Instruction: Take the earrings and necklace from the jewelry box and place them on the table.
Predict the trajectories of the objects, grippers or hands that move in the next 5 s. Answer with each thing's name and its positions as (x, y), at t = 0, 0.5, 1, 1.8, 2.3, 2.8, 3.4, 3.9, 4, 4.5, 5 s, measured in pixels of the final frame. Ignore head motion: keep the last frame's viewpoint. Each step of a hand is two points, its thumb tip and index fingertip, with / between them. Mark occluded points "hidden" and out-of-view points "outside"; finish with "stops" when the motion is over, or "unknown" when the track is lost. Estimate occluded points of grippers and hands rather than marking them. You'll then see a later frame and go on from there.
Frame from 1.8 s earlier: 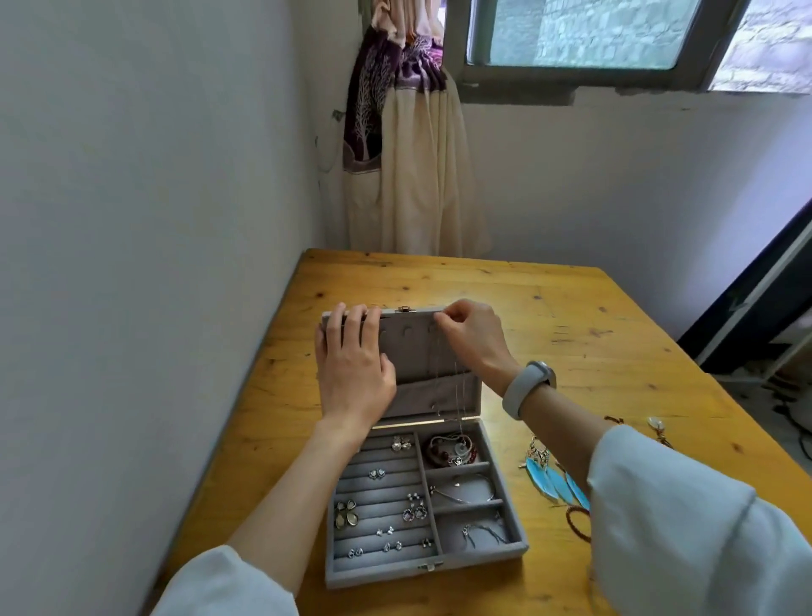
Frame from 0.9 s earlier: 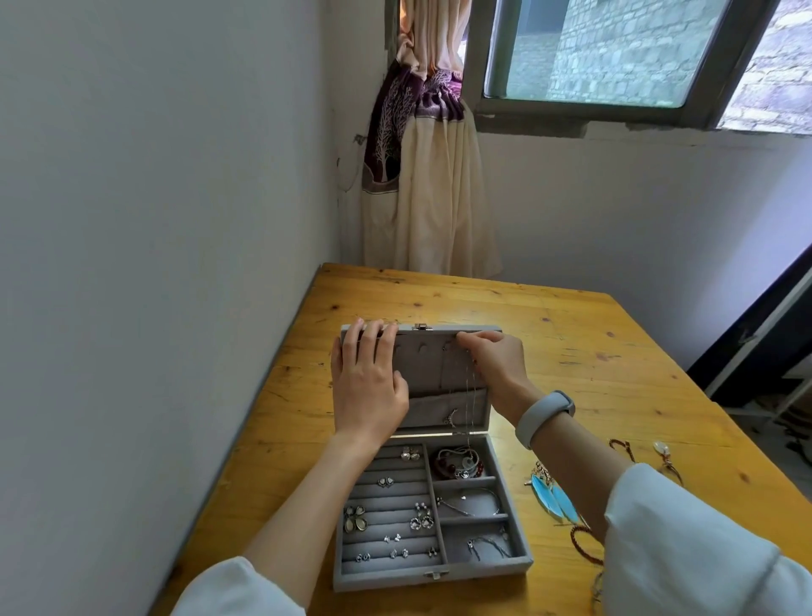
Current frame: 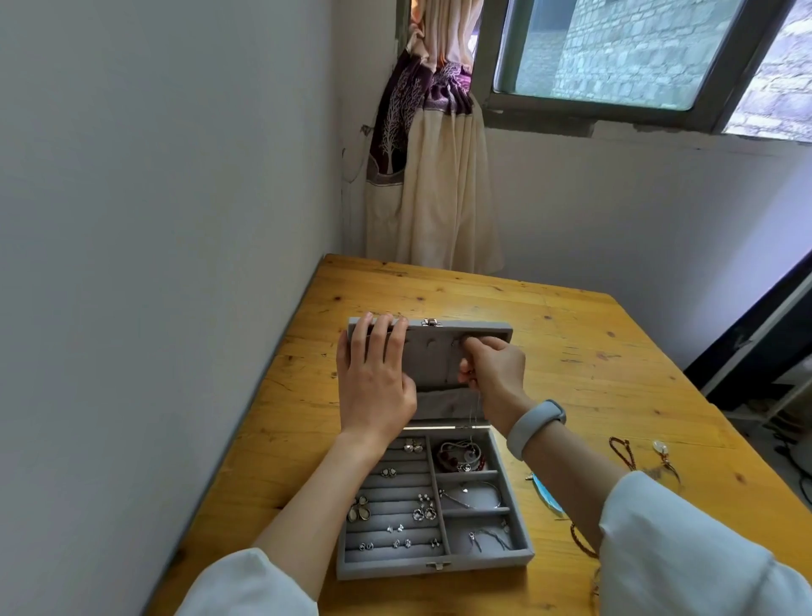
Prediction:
silver chain necklace with whale-tail pendant: (471, 413) (475, 396) (636, 426) (762, 520) (710, 517) (697, 527) (702, 520) stops
left hand: (402, 379)/(400, 321) (402, 371)/(398, 320) (620, 478)/(599, 423) (775, 560)/(743, 501) (706, 566)/(709, 560) outside/(688, 594) (643, 594)/(650, 564) (422, 374)/(430, 319) (412, 363)/(408, 304) (408, 366)/(397, 314) (408, 368)/(399, 315)
right hand: (465, 342)/(460, 348) (496, 326)/(490, 333) (665, 390)/(660, 405) (789, 453)/(761, 445) (720, 482)/(698, 471) (712, 508)/(692, 477) (692, 489)/(675, 457) (481, 362)/(482, 351) (469, 351)/(483, 356) (473, 328)/(476, 330) (482, 322)/(485, 326)

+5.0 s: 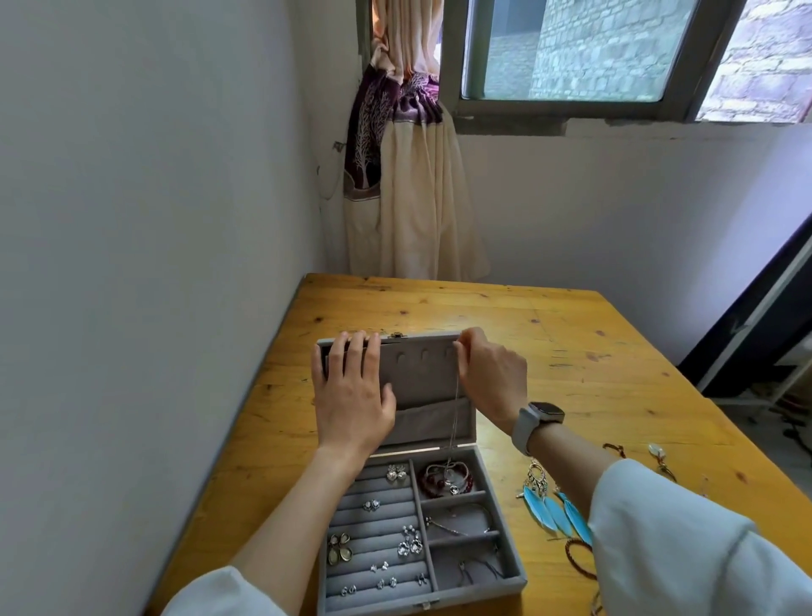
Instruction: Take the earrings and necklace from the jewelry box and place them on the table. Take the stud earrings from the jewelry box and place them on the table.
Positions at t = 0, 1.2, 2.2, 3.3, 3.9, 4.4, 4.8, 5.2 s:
silver necklace with round pendant: (455, 409) (637, 421) (736, 546) (726, 565) stops
pearl stud earring: (339, 480) (339, 480) (339, 480) hidden hidden (379, 604) outside outside
pearl stud earring: (350, 479) (350, 479) (350, 479) hidden (343, 480) outside outside outside
left hand: (386, 390)/(371, 337) (666, 483)/(670, 468) outside/(722, 608) (341, 511)/(342, 484) (336, 481)/(338, 469) (380, 607)/(380, 592) outside outside/(381, 615)
right hand: (457, 338)/(462, 341) (648, 330)/(648, 319) (762, 476)/(745, 463) (429, 490)/(417, 475) (352, 475)/(354, 472) (417, 598)/(410, 584) outside/(419, 612) outside/(423, 610)

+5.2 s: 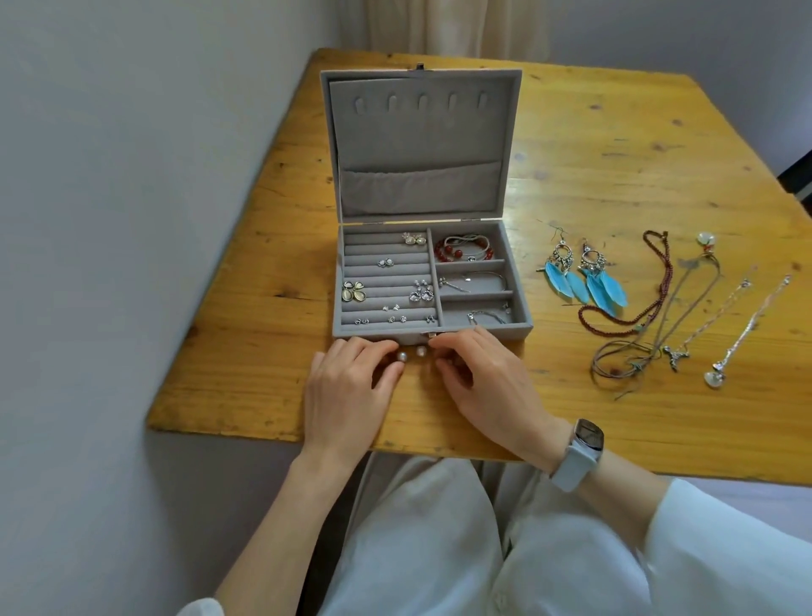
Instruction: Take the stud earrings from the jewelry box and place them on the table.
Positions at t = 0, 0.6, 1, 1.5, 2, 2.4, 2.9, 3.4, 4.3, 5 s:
gold pearl cluster earring: (409, 239) (409, 239) (405, 240) (475, 318) (479, 363) (463, 364) stops
gold pearl cluster earring: (420, 239) (420, 239) (413, 240) (487, 323) (492, 359) stops
blue gem stud earring: (382, 263) (382, 263) (382, 263) (382, 263) (382, 263) (382, 263) (382, 263) (382, 263) (383, 379) (366, 369)
blue gem stud earring: (390, 263) (390, 263) (390, 263) (390, 263) (390, 263) (390, 263) (390, 263) (390, 263) (404, 393) (379, 382)
left hand: (399, 366)/(393, 345) (368, 274)/(368, 252) (374, 254)/(376, 237) (456, 358)/(453, 337) (437, 368)/(450, 347) (429, 368)/(440, 342) (451, 366)/(454, 350) (370, 266)/(367, 241) (386, 383)/(383, 378) (340, 340)/(343, 327)
right hand: (441, 357)/(432, 342) (433, 242)/(423, 223) (411, 236)/(408, 230) (484, 331)/(480, 317) (480, 362)/(477, 350) (491, 363)/(492, 345) (497, 358)/(493, 334) (410, 251)/(397, 233) (404, 387)/(409, 385) (388, 325)/(386, 324)

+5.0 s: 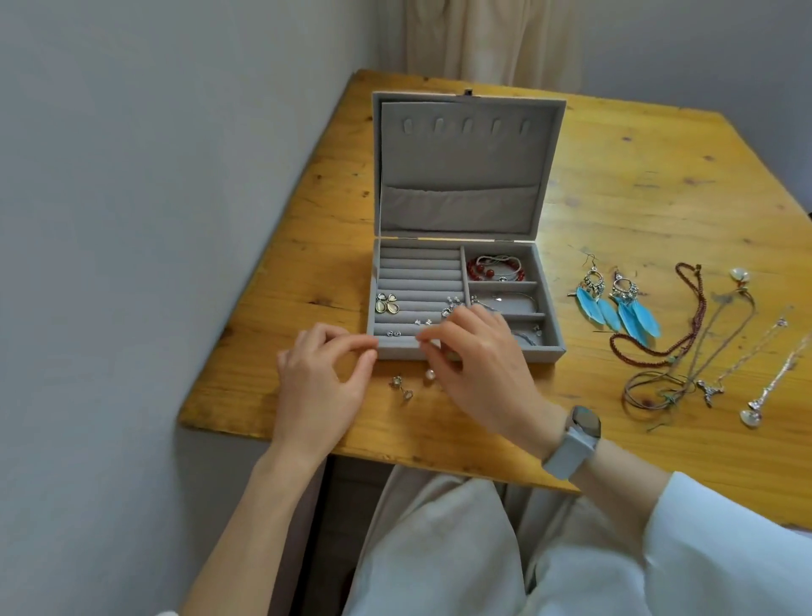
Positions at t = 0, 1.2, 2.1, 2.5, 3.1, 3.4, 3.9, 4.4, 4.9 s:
cream teardrop earring: (381, 304) (453, 439) (461, 419) stops
cream teardrop earring: (392, 305) (494, 453) (476, 422) stops
silver crystal drop earring: (448, 308) (448, 308) (448, 308) (449, 306) (500, 416) (500, 444) (499, 414) stops
silver crystal drop earring: (459, 309) (459, 309) (459, 309) (460, 304) (522, 397) (531, 447) (513, 419) stops
left hand: (373, 350)/(377, 337) (469, 422)/(477, 431) (448, 289)/(451, 269) (447, 288)/(447, 281) (511, 407)/(505, 406) (520, 433)/(522, 430) (491, 373)/(487, 367) (414, 334)/(416, 322) (409, 310)/(412, 311)
right hand: (424, 338)/(419, 338) (490, 443)/(485, 445) (464, 293)/(451, 277) (460, 295)/(448, 282) (521, 389)/(515, 385) (524, 428)/(516, 427) (512, 376)/(503, 369) (446, 322)/(426, 311) (423, 313)/(426, 313)

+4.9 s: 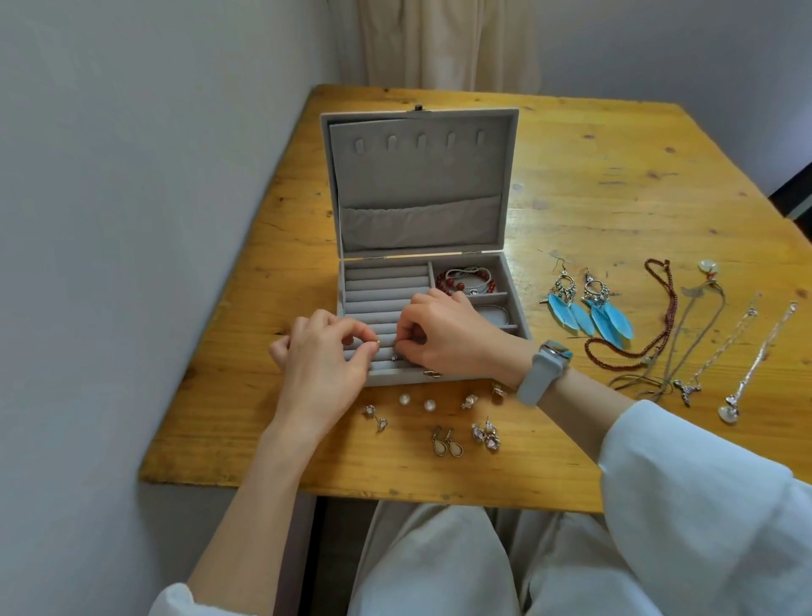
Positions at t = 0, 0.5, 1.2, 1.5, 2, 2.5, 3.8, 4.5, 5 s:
tiny white stud earring: (378, 343) (521, 436) (514, 417) stops
tiny white stud earring: (396, 345) (534, 429) stops
small silver stud earring: (360, 361) (360, 361) (360, 361) (360, 361) (359, 359) (361, 359) hidden hidden (386, 461)
small silver stud earring: (368, 360) (368, 360) (368, 360) (368, 360) (367, 360) (369, 359) (401, 459) stops
left hand: (377, 335)/(380, 335) (517, 439)/(515, 433) (466, 391)/(467, 376) (355, 374)/(352, 351) (354, 348)/(354, 346) (357, 345)/(362, 352) (374, 429)/(373, 421) (362, 423)/(359, 404) (386, 456)/(391, 441)
right hand: (392, 336)/(397, 335) (532, 425)/(534, 423) (497, 364)/(485, 356) (408, 347)/(387, 331) (381, 349)/(360, 349) (361, 349)/(370, 355) (412, 397)/(409, 391) (406, 345)/(394, 338) (396, 349)/(381, 347)

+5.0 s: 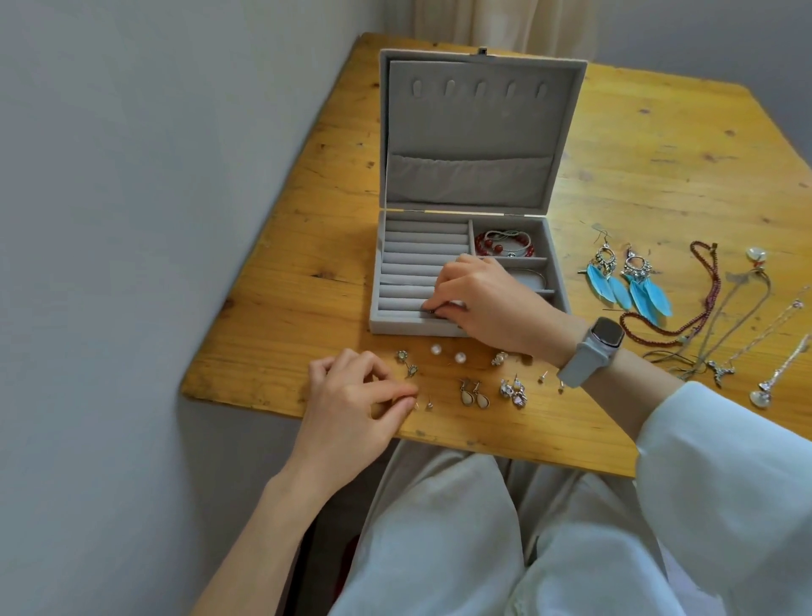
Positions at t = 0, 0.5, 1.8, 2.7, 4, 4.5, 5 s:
round crystal stud earring: (425, 309) (433, 311) hidden (476, 428) stops
left hand: (415, 399)/(419, 387) (408, 326)/(409, 306) (414, 307)/(411, 292) (416, 310)/(412, 294) (421, 308)/(414, 298) (480, 283)/(480, 276) (483, 278)/(479, 288)
right hand: (432, 300)/(416, 298) (438, 301)/(429, 307) (477, 419)/(469, 414) (526, 295)/(512, 289) (487, 272)/(489, 281) (543, 296)/(544, 302) (550, 308)/(548, 314)

